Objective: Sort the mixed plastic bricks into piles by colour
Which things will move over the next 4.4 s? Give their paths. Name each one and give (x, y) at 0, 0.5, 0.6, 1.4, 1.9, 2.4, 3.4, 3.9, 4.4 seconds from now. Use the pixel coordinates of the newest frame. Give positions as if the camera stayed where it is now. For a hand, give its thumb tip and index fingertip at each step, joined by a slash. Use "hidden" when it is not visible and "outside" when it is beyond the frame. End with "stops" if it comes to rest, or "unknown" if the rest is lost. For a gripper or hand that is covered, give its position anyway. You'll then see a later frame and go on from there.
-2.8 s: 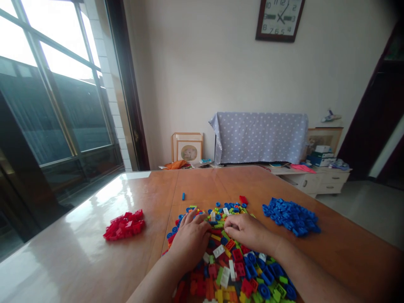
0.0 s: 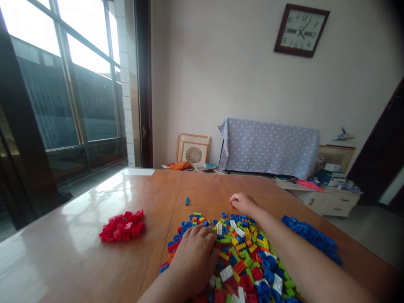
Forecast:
small blue plastic brick: hidden hidden hidden (225, 227) (259, 222) (286, 223) hidden hidden hidden
blue plastic brick: hidden hidden hidden hidden hidden hidden (260, 253) (284, 226) hidden
left hand: (218, 251)/(220, 244) (218, 251)/(219, 246) (218, 251)/(218, 247) (216, 249)/(217, 247) (217, 242)/(219, 240) (217, 239)/(218, 241) (227, 252)/(227, 253) (224, 248)/(226, 250) (224, 248)/(224, 252)
right hand: (234, 205)/(231, 205) (220, 210)/(215, 211) (220, 211)/(216, 211) (228, 234)/(226, 231) (263, 226)/(259, 224) (289, 228)/(282, 221) (263, 256)/(261, 252) (284, 232)/(284, 231) (293, 234)/(291, 235)

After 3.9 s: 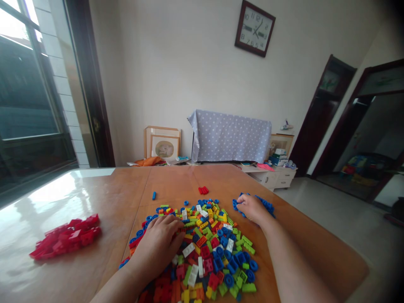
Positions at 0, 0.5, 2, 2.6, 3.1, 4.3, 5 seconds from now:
rounded blue plastic brick: hidden hidden (242, 207) (239, 202) (234, 203) hidden hidden
left hand: (184, 231)/(187, 233) (184, 232)/(185, 235) (184, 231)/(186, 234) (185, 232)/(186, 235) (185, 232)/(185, 236) (177, 232)/(180, 230) (162, 227)/(171, 222)
right hand: (238, 207)/(238, 206) (245, 207)/(243, 208) (245, 212)/(245, 209) (242, 206)/(239, 204) (237, 209)/(234, 208) (223, 221)/(221, 223) (221, 217)/(221, 219)

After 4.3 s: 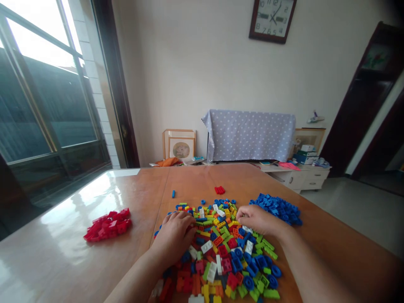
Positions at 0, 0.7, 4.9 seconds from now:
left hand: (196, 229)/(198, 227) (182, 222)/(189, 218) (157, 216)/(152, 211)

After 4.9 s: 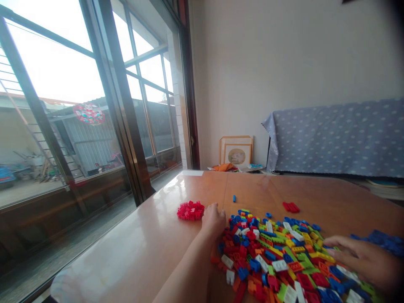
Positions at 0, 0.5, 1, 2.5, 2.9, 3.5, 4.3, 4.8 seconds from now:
left hand: (224, 212)/(219, 207) (234, 227)/(232, 227) (235, 222)/(233, 224) (284, 200)/(278, 197) unknown

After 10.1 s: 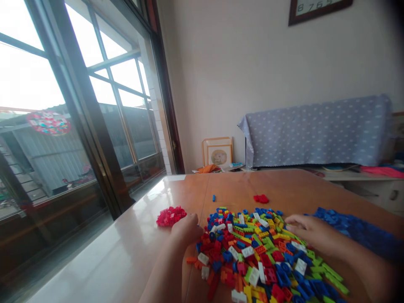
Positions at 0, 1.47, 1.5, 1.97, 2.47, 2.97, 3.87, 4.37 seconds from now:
red plastic brick: hidden (237, 199) (238, 198) (247, 192) (252, 195) (256, 198) stops
left hand: (199, 230)/(197, 225) (235, 207)/(237, 204) (236, 206)/(238, 204) (252, 194)/(248, 193) unknown
right hand: (287, 227)/(285, 226) (288, 218)/(285, 216) (289, 218)/(285, 216) (290, 216)/(287, 217) (291, 215)/(288, 216) (291, 216)/(288, 217) (286, 223)/(284, 223) (286, 224)/(283, 224)

